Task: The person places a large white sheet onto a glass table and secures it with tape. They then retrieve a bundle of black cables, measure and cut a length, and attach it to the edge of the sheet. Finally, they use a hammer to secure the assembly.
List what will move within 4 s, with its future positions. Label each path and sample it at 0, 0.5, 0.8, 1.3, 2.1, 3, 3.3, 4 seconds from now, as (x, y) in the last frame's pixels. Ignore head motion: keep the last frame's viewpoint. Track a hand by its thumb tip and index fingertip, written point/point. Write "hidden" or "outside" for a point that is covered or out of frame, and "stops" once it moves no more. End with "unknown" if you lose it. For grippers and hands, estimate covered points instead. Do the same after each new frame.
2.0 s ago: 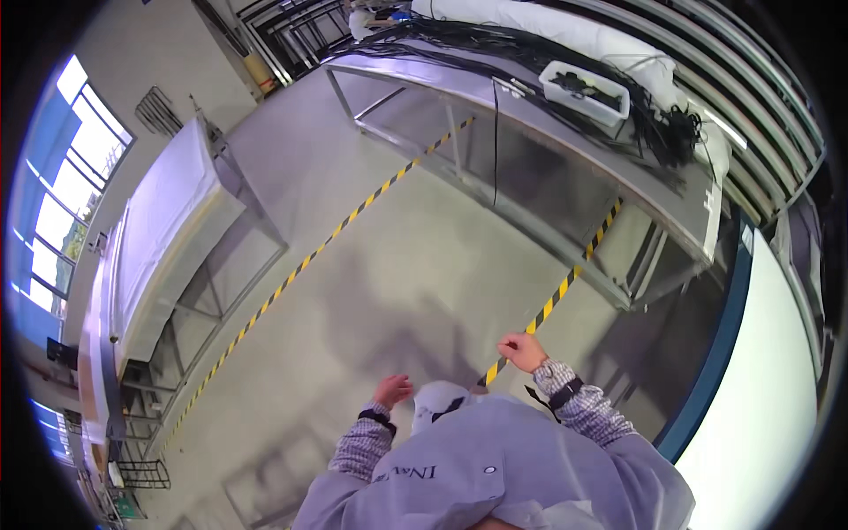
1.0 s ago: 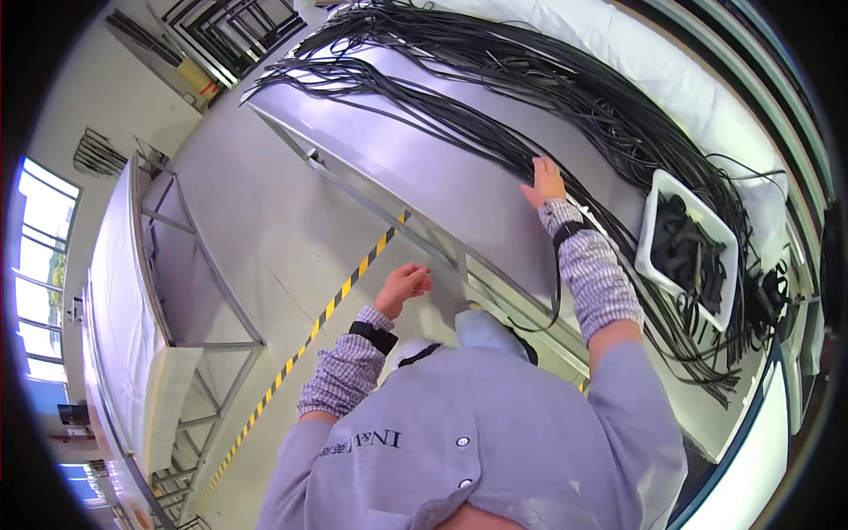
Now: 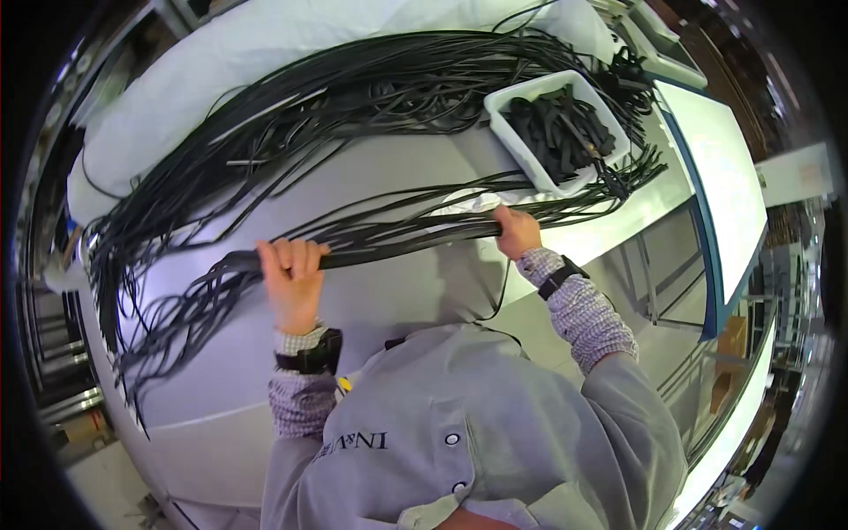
bundle of long black strips: (391, 246) (687, 348) (454, 387) (498, 411) (778, 408) (710, 448) (707, 449) (767, 393)
left hand: (260, 242)/(285, 272) (183, 249)/(190, 255) (174, 295)/(177, 292) (148, 384)/(181, 395) (783, 347)/(776, 361) (738, 370)/(737, 372) (747, 383)/(746, 382) (778, 318)/(778, 317)
right hand: (501, 229)/(500, 221) (682, 263)/(689, 265) (744, 326)/(745, 331) (648, 389)/(647, 395) (646, 417)/(648, 415) unknown

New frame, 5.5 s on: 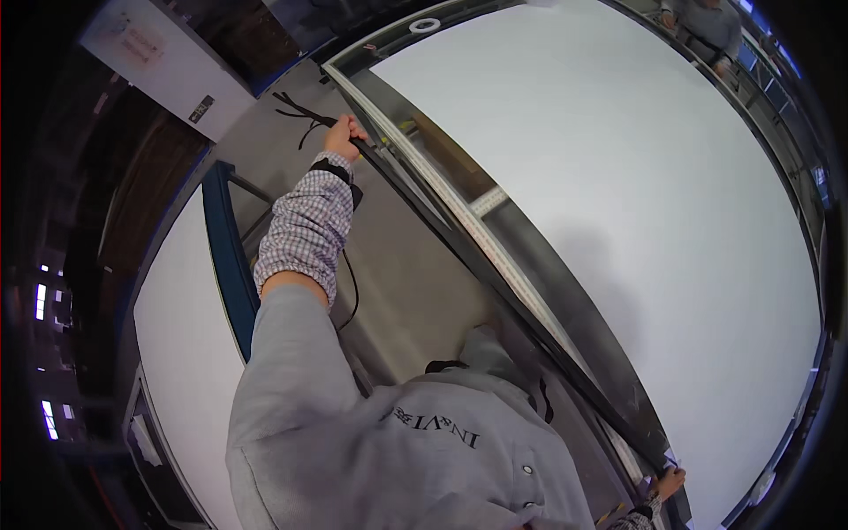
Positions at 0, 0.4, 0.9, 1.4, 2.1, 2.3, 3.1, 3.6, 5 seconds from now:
bundle of long black strips: (497, 285) (485, 293) (481, 307) (478, 323) (471, 356) (501, 361) (533, 357) (577, 435) (592, 467)
left hand: (346, 115)/(350, 117) (364, 128)/(369, 131) (366, 114)/(369, 119) (353, 106)/(349, 108) (326, 103)/(317, 117) (380, 84)/(378, 88) (619, 488)/(631, 485) (618, 471)/(617, 462) (579, 365)/(572, 358)
right hand: (654, 483)/(671, 469) (635, 504)/(651, 501) (617, 513)/(641, 516) (621, 525)/(638, 528) (629, 521)/(655, 520) outside (637, 520)/(642, 520) outside unknown

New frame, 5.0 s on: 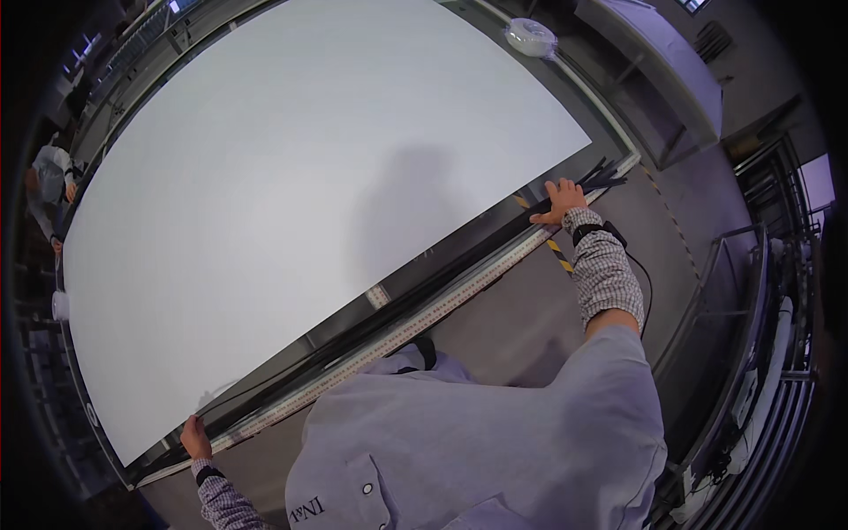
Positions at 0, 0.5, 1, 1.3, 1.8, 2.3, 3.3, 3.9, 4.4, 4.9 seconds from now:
single long black strip: (298, 360) (325, 356) (375, 317) (384, 307) (321, 325) (275, 327) (329, 224) (417, 183) (468, 154) (464, 150)
left hand: (198, 419)/(197, 421) (201, 413)/(202, 411) (214, 409)/(214, 410) (214, 409)/(214, 411) (205, 414)/(202, 415) (147, 414)/(147, 417) (514, 132)/(513, 142) (562, 122)/(558, 124) (575, 138)/(572, 138) (566, 144)/(566, 146)
right hand: (536, 220)/(551, 185) (557, 194)/(568, 195) (603, 181)/(609, 188) (602, 161)/(605, 163) (573, 174)/(575, 167) (568, 142)/(569, 135) (532, 121)/(522, 111) (583, 119)/(577, 113) (592, 123)/(586, 122) (588, 127)/(581, 125)

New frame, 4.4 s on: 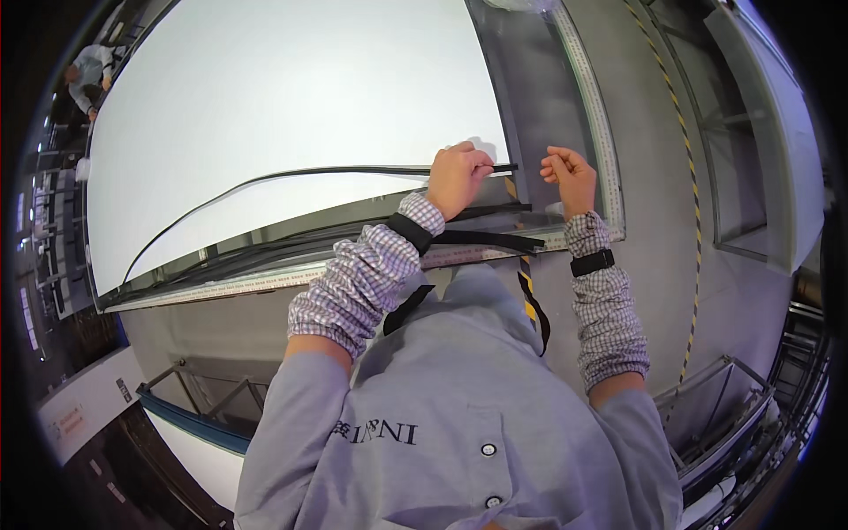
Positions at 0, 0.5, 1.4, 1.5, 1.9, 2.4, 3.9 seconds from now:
single long black strip: (265, 176) (254, 175) (255, 176) (253, 177) (248, 177) (233, 183) (216, 217)
left hand: (490, 169)/(488, 167) (475, 172)/(475, 174) (477, 172)/(477, 174) (479, 172)/(479, 174) (473, 173)/(472, 170) (449, 175)/(447, 171) (284, 205)/(284, 202)
right hand: (554, 156)/(548, 149) (543, 158)/(537, 151) (513, 167)/(514, 162) (511, 170)/(512, 164) (506, 170)/(504, 168) (498, 180)/(497, 177) (386, 195)/(380, 194)

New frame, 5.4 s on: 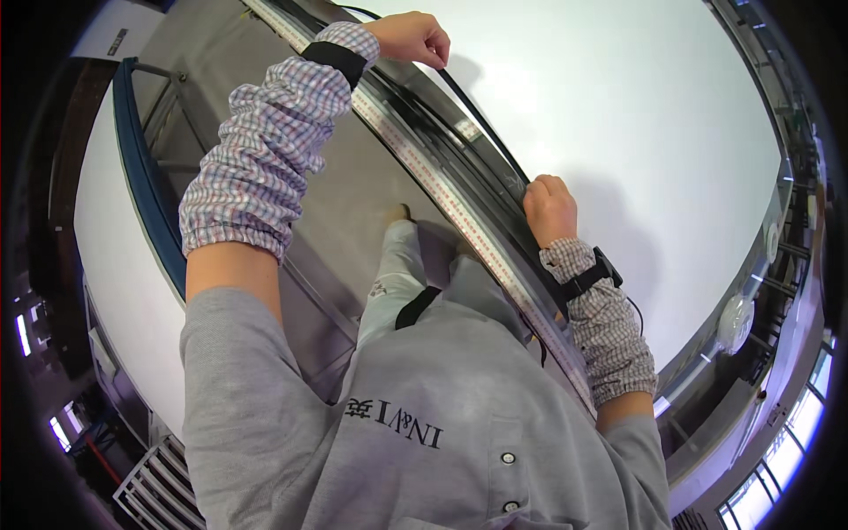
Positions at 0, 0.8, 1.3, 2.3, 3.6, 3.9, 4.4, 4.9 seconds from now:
single long black strip: (450, 82) (410, 33) (419, 50) (465, 77) (446, 23) outside outside outside
left hand: (438, 65)/(436, 61) outside (366, 8)/(360, 9) outside outside outside unknown
right hand: (531, 195)/(532, 193) (532, 182)/(533, 180) (570, 223)/(570, 217) (568, 250)/(569, 248) (529, 152)/(529, 149) (516, 108)/(518, 109) (524, 114)/(526, 108) outside

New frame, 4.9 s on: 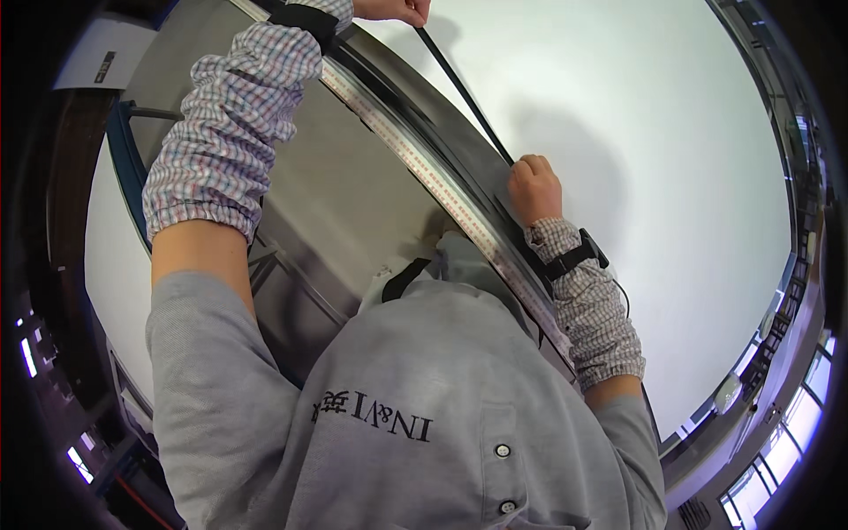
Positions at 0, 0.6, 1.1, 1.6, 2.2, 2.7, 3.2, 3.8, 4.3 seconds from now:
single long black strip: (470, 102) (415, 78) (351, 91) (316, 62) (357, 247) (283, 115) (267, 104) (246, 89) (240, 91)
left hand: (423, 24)/(420, 19) outside outside outside (206, 55)/(208, 48) (208, 42)/(211, 38) (221, 56)/(223, 53) (226, 67)/(231, 64) (231, 77)/(236, 75)
right hand: (520, 176)/(521, 175) (508, 191)/(508, 187) (418, 139)/(415, 132) (351, 84)/(350, 81) (420, 231)/(418, 226) (323, 131)/(321, 125) (296, 120)/(293, 113) (260, 99)/(257, 93) (246, 96)/(243, 91)

